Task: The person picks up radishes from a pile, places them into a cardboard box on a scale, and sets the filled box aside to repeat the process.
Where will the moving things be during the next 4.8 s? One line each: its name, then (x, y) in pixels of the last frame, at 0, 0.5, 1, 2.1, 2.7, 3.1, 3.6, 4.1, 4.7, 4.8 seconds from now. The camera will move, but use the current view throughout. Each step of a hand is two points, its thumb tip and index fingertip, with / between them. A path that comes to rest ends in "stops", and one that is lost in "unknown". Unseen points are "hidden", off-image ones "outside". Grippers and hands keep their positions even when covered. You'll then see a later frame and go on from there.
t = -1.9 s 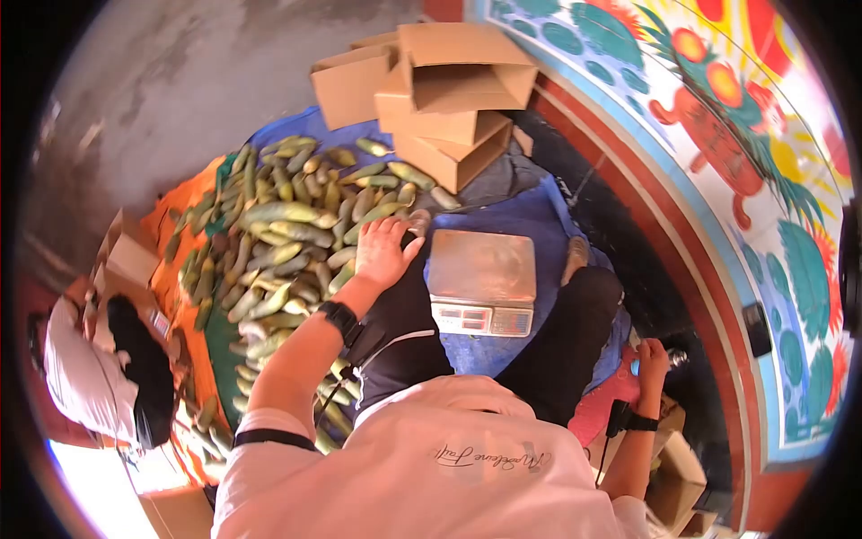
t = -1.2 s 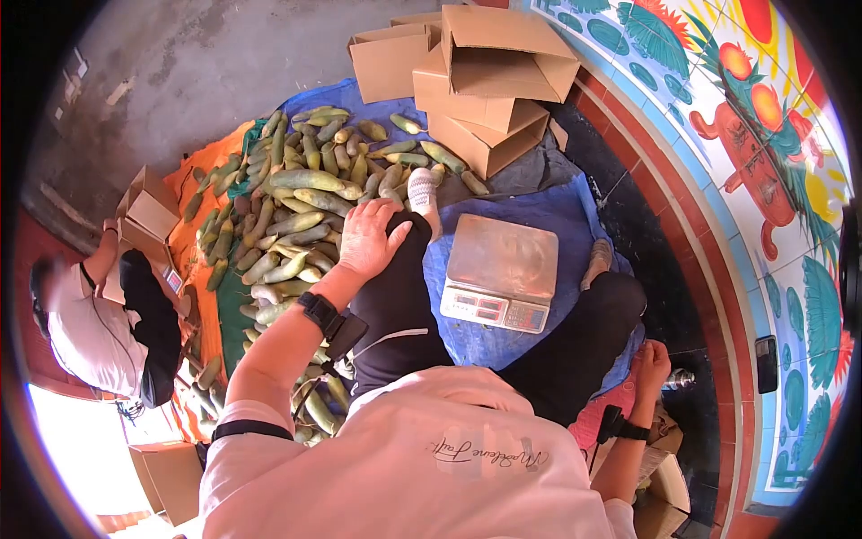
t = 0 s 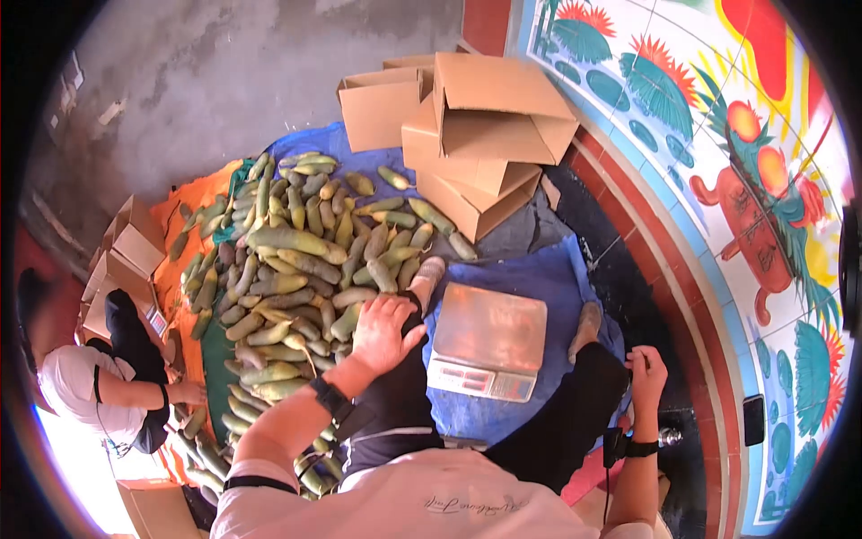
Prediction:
open cardboard box: (501, 110) (501, 110) (493, 108) (527, 278) (510, 323) (510, 316) (515, 317) stops
left hand: (424, 331)/(412, 310) (411, 328)/(400, 303) (401, 320)/(390, 295) (401, 326)/(378, 283) (423, 355)/(424, 313) (423, 347)/(419, 309) (425, 346)/(419, 312) (423, 349)/(415, 312) (399, 345)/(381, 306) (397, 348)/(378, 310)
right hand: (641, 351)/(637, 350) (545, 176)/(545, 170) (504, 132)/(502, 112) (567, 210)/(553, 205) (528, 269)/(521, 272) (522, 278)/(513, 265) (535, 367)/(534, 353) (537, 369)/(536, 354) (596, 385)/(607, 362) (601, 388)/(612, 365)

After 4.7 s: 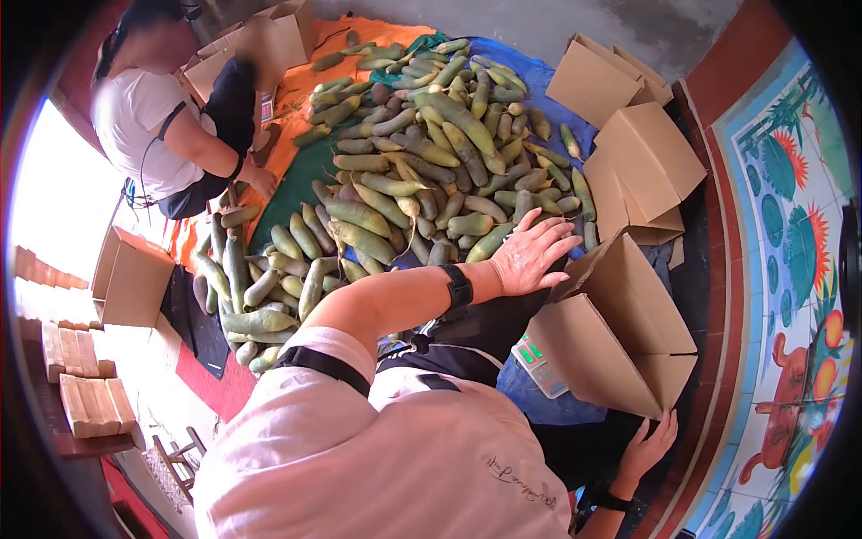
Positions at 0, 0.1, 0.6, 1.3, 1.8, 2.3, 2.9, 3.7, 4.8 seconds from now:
green radish: hidden hidden (313, 285) (313, 285) (313, 285) (313, 285) (315, 277) (325, 267) (491, 222)
left hand: (563, 278)/(577, 237) (560, 280)/(573, 238) (556, 284)/(569, 240) (558, 281)/(567, 240) (478, 247)/(470, 214) (344, 305)/(332, 286) (322, 305)/(313, 281) (335, 292)/(330, 281) (499, 240)/(499, 210)
right hand: (648, 422)/(667, 409) (647, 427)/(667, 415) (649, 422)/(671, 411) (654, 412)/(673, 401) (655, 416)/(673, 405) (658, 410)/(674, 400) (657, 405)/(674, 396) (657, 401)/(675, 391) (665, 412)/(683, 401)

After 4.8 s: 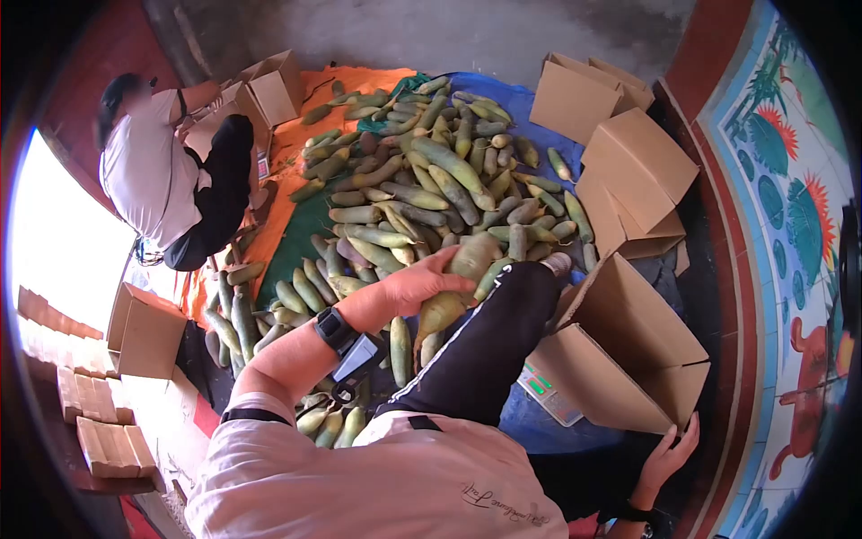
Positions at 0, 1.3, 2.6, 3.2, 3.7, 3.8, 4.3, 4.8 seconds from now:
green radish: (466, 267) (649, 376) hidden hidden hidden hidden (597, 364) (597, 364)
left hand: (474, 284)/(476, 253) (570, 347)/(585, 316) (522, 310)/(536, 280) (405, 338)/(399, 326) (445, 321)/(441, 301) (448, 322)/(445, 302) (435, 329)/(433, 308) (396, 294)/(396, 282)
right hand: (677, 428)/(695, 414) (662, 385)/(672, 374) (628, 399)/(641, 377) (668, 416)/(687, 400) (666, 428)/(689, 414) stops

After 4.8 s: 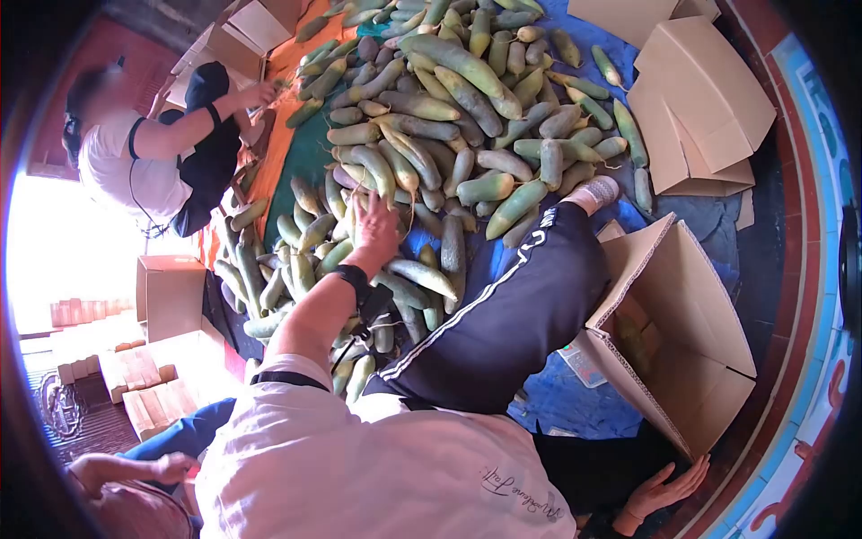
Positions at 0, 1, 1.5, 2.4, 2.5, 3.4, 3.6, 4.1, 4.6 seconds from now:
green radish: hidden (366, 271) (390, 238) (402, 232) (408, 231) (594, 431) (614, 411) (658, 387) (711, 398)
left hand: (394, 233)/(394, 217) (373, 269)/(367, 263) (380, 233)/(381, 224) (365, 219)/(374, 217) (361, 215)/(369, 212) outside (586, 456)/(602, 448) (549, 318)/(565, 284) (495, 295)/(497, 266)
right hand: (678, 462)/(705, 455) (678, 470)/(703, 463) (678, 474)/(701, 469) (676, 479)/(700, 475) (676, 478)/(700, 474) (557, 470)/(620, 432) (586, 477)/(639, 446) (632, 474)/(675, 453) (683, 469)/(715, 458)

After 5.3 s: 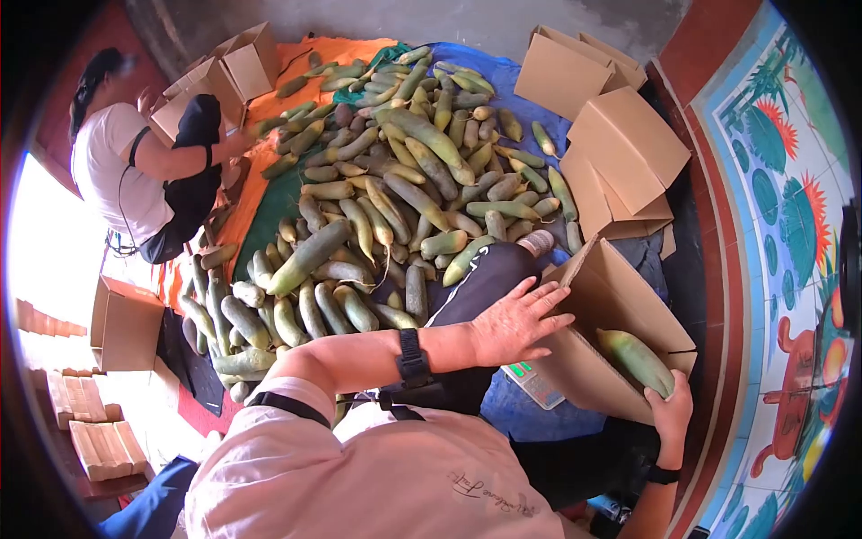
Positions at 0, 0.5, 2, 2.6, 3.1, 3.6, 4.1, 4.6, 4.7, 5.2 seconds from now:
green radish: (636, 361) (629, 345) (598, 348) stops
right hand: (650, 393)/(673, 372) (646, 360)/(660, 344) (651, 516)/(657, 515) outside outside outside outside outside outside outside

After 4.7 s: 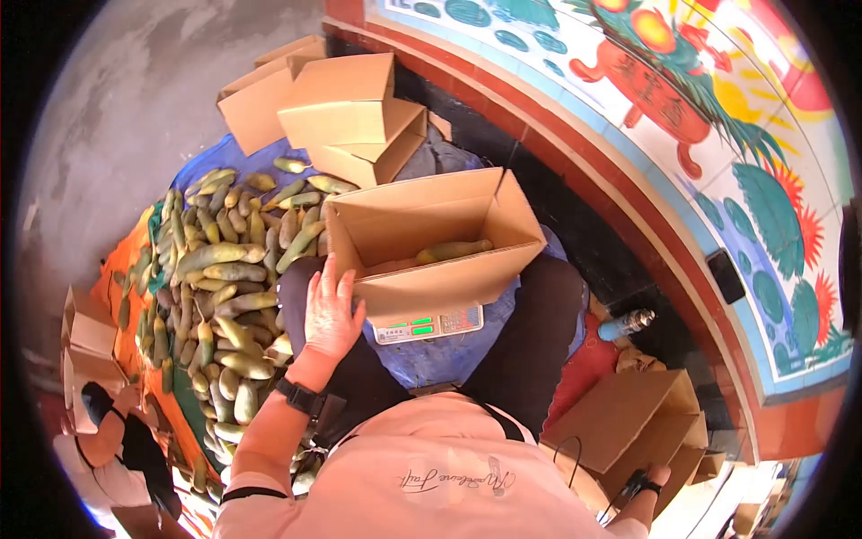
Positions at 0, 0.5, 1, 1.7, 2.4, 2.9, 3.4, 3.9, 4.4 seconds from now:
pair of empty cardboard boxes: (633, 434) (676, 454) (734, 317) (408, 15) (350, 47) (333, 42) (338, 61) stops
left hand: (359, 303)/(349, 270) (359, 304)/(349, 273) (360, 308)/(348, 278) (350, 315)/(344, 283) (345, 312)/(349, 285) (350, 308)/(347, 278) (354, 308)/(342, 274) (350, 308)/(341, 280) (275, 348)/(257, 335)
right hand: (652, 465)/(651, 470) (700, 482)/(709, 477) (790, 400)/(800, 389) outside (365, 56)/(361, 54) (366, 82)/(360, 72) (503, 223)/(496, 209) (553, 262)/(547, 244) (552, 257)/(548, 241)

